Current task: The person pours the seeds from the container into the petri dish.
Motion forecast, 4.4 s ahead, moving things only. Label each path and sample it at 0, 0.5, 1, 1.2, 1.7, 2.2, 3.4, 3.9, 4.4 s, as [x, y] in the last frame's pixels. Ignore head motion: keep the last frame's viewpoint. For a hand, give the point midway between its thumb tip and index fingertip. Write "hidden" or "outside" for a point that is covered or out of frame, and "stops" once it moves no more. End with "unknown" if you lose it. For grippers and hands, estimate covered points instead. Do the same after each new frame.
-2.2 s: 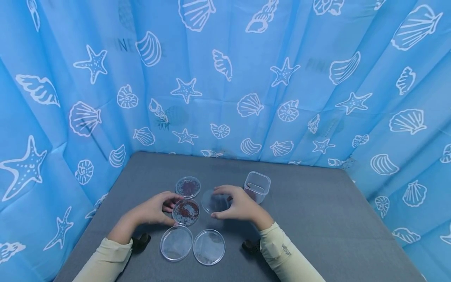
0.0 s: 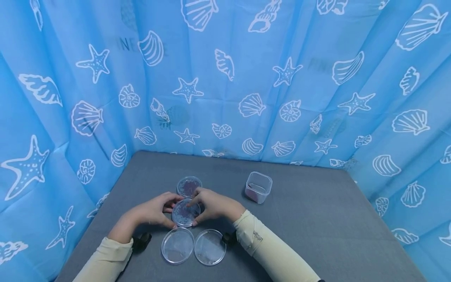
right hand: [193, 216] [193, 216] [194, 216] [194, 216] [194, 217] [194, 216] [195, 210] [213, 196] [254, 184]

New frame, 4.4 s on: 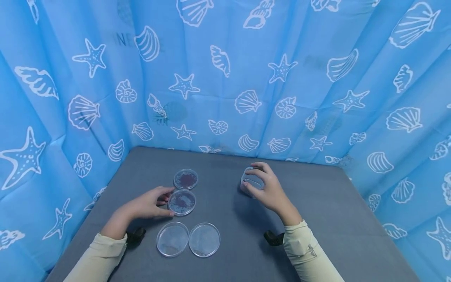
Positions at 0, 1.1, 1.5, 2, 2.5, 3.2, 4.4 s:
clear petri dish base: [172, 239] [172, 239] [172, 239] [172, 238] [174, 232] [176, 229] [176, 229]
clear square seed container: [253, 182] [253, 182] [253, 182] [253, 182] [253, 182] [241, 181] [199, 204]
left hand: [178, 201] [173, 228] [175, 235] [176, 239] [177, 232] [177, 230] [177, 228]
right hand: [248, 179] [265, 180] [264, 180] [264, 180] [263, 180] [252, 181] [205, 203]

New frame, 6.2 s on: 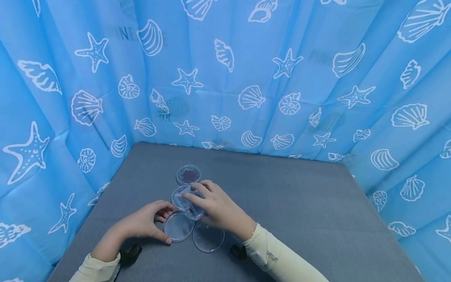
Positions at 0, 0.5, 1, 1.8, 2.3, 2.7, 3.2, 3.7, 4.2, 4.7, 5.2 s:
clear square seed container: [195, 201] [195, 202] [195, 203] [195, 202] [195, 202] [195, 202] [194, 201] [196, 200] [213, 191] [243, 181] [256, 179]
right hand: [194, 206] [192, 205] [191, 205] [191, 205] [191, 205] [191, 205] [193, 203] [203, 199] [223, 190] [254, 181] [268, 179]

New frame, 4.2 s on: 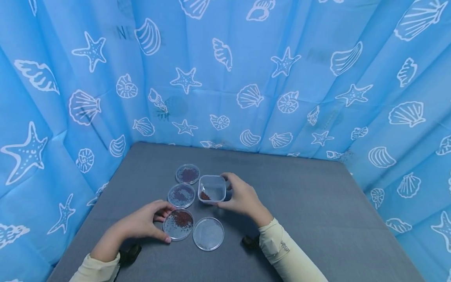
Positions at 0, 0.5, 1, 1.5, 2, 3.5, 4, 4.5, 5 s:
clear petri dish lid: [209, 233] [209, 233] [209, 233] [209, 233] [209, 233] [211, 217] [212, 216] [215, 216] [215, 212]
clear square seed container: [212, 190] [242, 180] [255, 178] stops
right hand: [222, 189] [253, 180] [266, 177] [245, 189] [218, 234] [216, 215] [218, 216] [218, 215] [214, 211]

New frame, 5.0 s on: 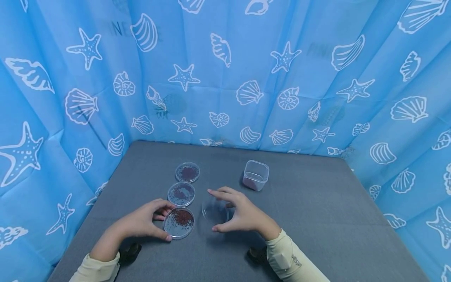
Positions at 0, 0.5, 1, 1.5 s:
clear petri dish lid: [215, 211] [196, 224] [186, 223] [179, 223]
right hand: [214, 210] [197, 229] [187, 229] [181, 229]

